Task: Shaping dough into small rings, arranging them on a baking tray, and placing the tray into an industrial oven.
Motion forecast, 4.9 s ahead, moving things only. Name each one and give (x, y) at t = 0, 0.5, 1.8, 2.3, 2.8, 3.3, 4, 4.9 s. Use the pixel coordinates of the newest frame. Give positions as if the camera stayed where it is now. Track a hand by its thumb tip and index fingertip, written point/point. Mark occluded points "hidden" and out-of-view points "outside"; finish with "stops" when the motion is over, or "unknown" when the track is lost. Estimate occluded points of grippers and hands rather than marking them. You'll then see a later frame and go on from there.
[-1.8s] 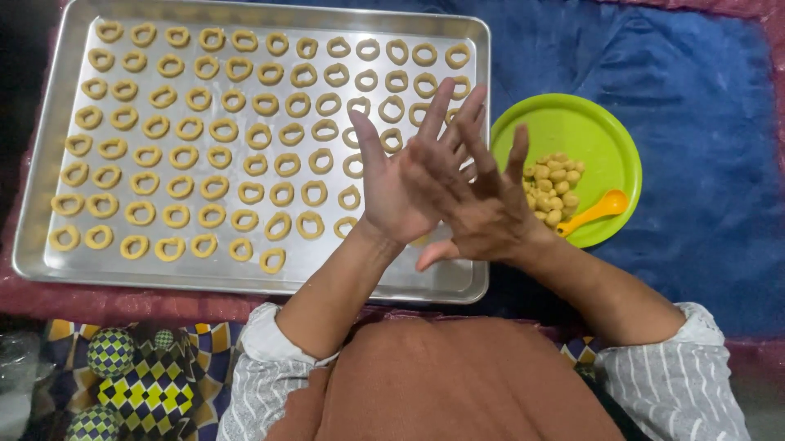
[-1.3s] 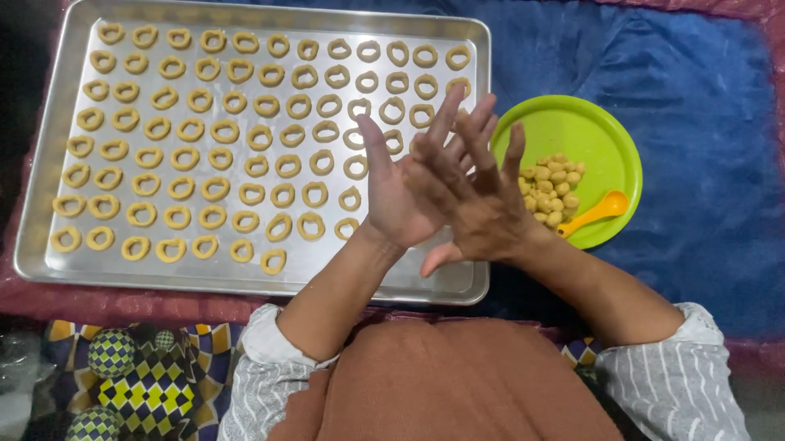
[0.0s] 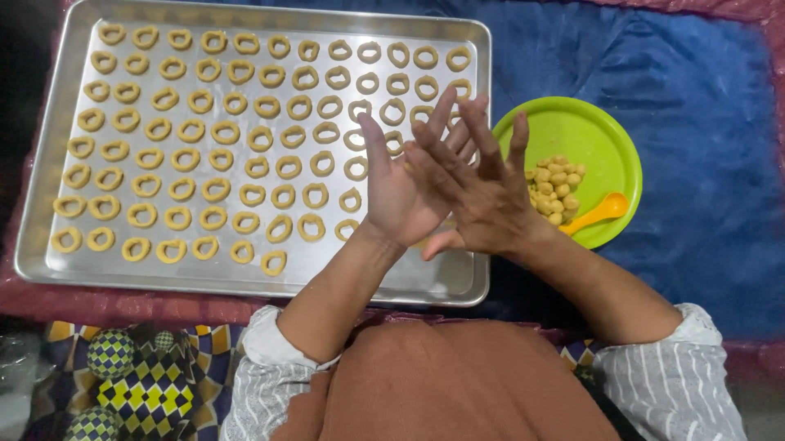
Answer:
yellow dough piece: hidden hidden (469, 168) (456, 138) (459, 129) (472, 139) (464, 151) (456, 225)
left hand: (358, 119)/(455, 93) (362, 116)/(456, 93) (440, 124)/(489, 131) (448, 119)/(457, 118) (423, 118)/(427, 110) (447, 131)/(441, 117) (456, 148)/(460, 130) (440, 179)/(448, 153)
right hand: (413, 254)/(406, 144) (407, 277)/(385, 186) (469, 150)/(469, 142) (423, 165)/(424, 145) (475, 132)/(474, 111) (483, 124)/(476, 106) (458, 150)/(467, 137) (458, 217)/(462, 216)

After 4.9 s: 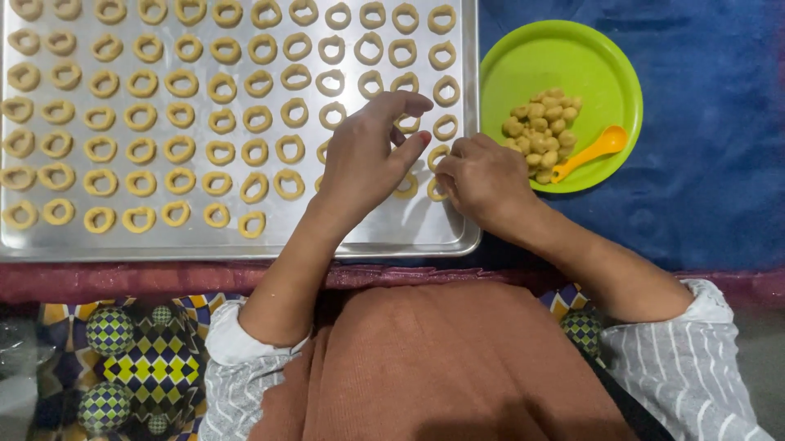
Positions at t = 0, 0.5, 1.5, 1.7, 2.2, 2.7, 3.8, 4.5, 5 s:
yellow dough piece: hidden hidden (434, 132) (381, 152) (379, 143) (377, 135) (380, 131) hidden hidden
left hand: (417, 137)/(425, 106) (448, 113)/(457, 87) (338, 61)/(436, 37) (276, 73)/(364, 19) (276, 88)/(381, 29) (284, 91)/(395, 32) (285, 80)/(408, 37) (277, 81)/(376, 38) (285, 83)/(396, 37)
right hand: (442, 178)/(447, 177) (514, 139)/(510, 130) (439, 132)/(441, 118) (373, 231)/(364, 161) (372, 261)/(347, 156) (372, 224)/(365, 93) (360, 175)/(366, 72) (370, 224)/(352, 120) (380, 239)/(342, 148)

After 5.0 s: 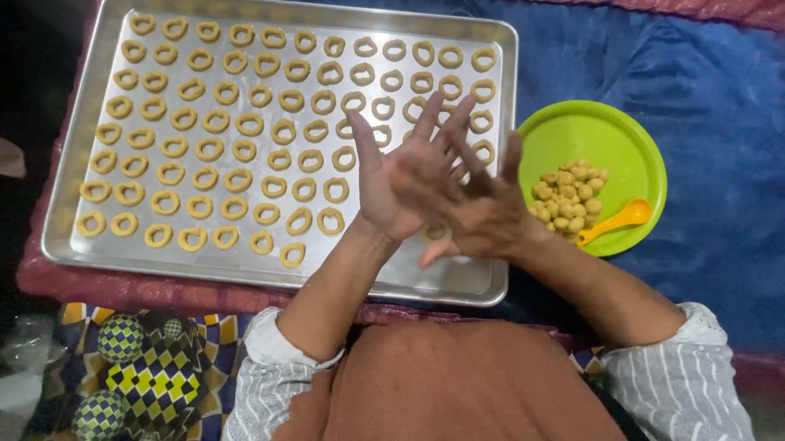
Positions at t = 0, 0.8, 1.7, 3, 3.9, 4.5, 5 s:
yellow dough piece: hidden hidden hidden hidden (428, 182) (447, 167) (443, 163)
left hand: (343, 120)/(442, 89) (347, 114)/(441, 93) (346, 115)/(446, 93) (355, 113)/(444, 99) (380, 119)/(461, 98) (390, 117)/(477, 122) (351, 112)/(451, 86)
right hand: (411, 264)/(387, 180) (414, 251)/(401, 159) (422, 283)/(392, 193) (414, 277)/(386, 187) (416, 194)/(418, 168) (458, 166)/(427, 112) (400, 257)/(393, 159)

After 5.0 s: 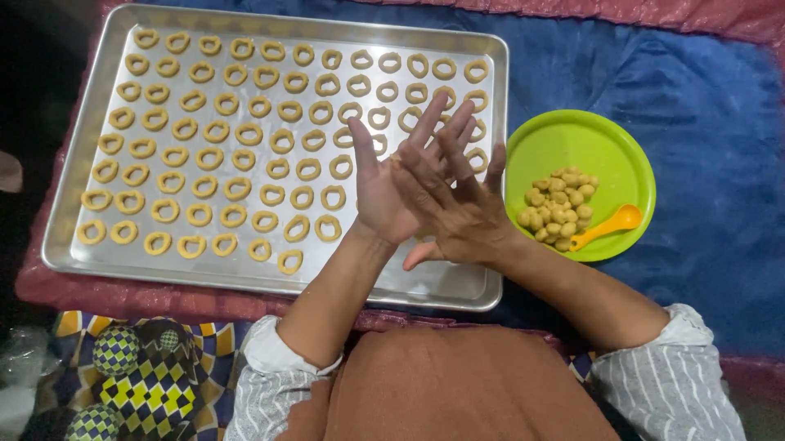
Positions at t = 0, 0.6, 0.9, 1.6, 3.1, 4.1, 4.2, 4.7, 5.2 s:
yellow dough piece: (437, 171) (432, 167) (441, 207) (416, 142) (366, 170) (334, 236) (332, 243) (328, 254) (323, 264)
left hand: (347, 122)/(444, 97) (344, 127)/(458, 105) (391, 135)/(480, 146) (398, 118)/(420, 121) (365, 179)/(365, 161) (319, 203)/(319, 184) (339, 194)/(342, 178) (506, 156)/(508, 118) (452, 125)/(504, 120)
right hand: (396, 264)/(389, 167) (447, 220)/(426, 128) (438, 165)/(437, 159) (424, 183)/(429, 166) (370, 170)/(370, 158) (336, 222)/(340, 217) (342, 216)/(349, 217) (615, 179)/(609, 158) (599, 164)/(602, 147)

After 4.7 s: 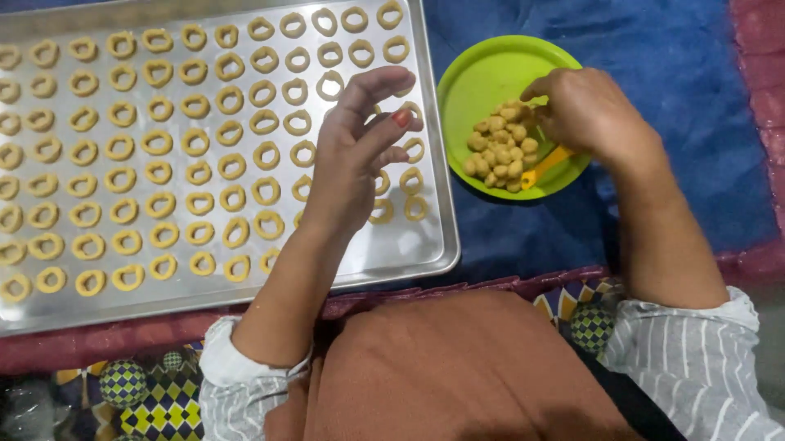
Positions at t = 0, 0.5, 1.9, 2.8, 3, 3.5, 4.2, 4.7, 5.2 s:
left hand: (405, 121)/(403, 77) (347, 96)/(407, 79) (262, 116)/(359, 64) (249, 118)/(349, 55) (252, 110)/(364, 52) (240, 110)/(354, 49) (246, 112)/(354, 53) (243, 111)/(369, 53) (244, 115)/(351, 53)
right hand: (545, 118)/(536, 96) (520, 107)/(521, 87) (336, 281)/(301, 188) (347, 258)/(319, 157) (359, 233)/(337, 121) (353, 237)/(326, 118) (352, 229)/(330, 115) (374, 231)/(349, 89) (357, 262)/(313, 165)

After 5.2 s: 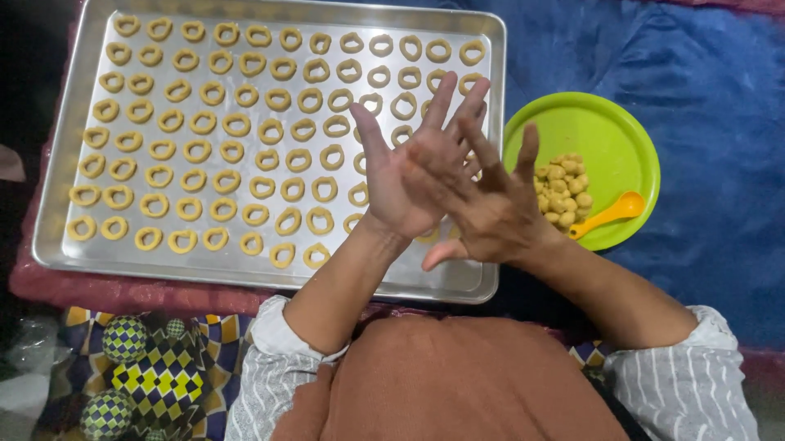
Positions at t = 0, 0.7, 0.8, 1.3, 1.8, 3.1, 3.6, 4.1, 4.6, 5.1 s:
yellow dough piece: hidden hidden hidden hidden (438, 178) hidden hidden (445, 189) (467, 146) (420, 128)
left hand: (347, 113)/(452, 75) (349, 107)/(454, 78) (352, 107)/(457, 78) (357, 105)/(459, 81) (359, 109)/(473, 83) (360, 110)/(462, 83) (365, 102)/(465, 84) (374, 109)/(494, 96) (462, 124)/(493, 123) (405, 100)/(426, 102)
right hand: (417, 266)/(398, 168) (419, 287)/(393, 193) (420, 262)/(398, 165) (425, 269)/(397, 174) (447, 253)/(419, 142) (417, 265)/(402, 160) (408, 291)/(386, 197) (463, 212)/(450, 112) (479, 132)/(476, 127) (442, 155)/(448, 141)

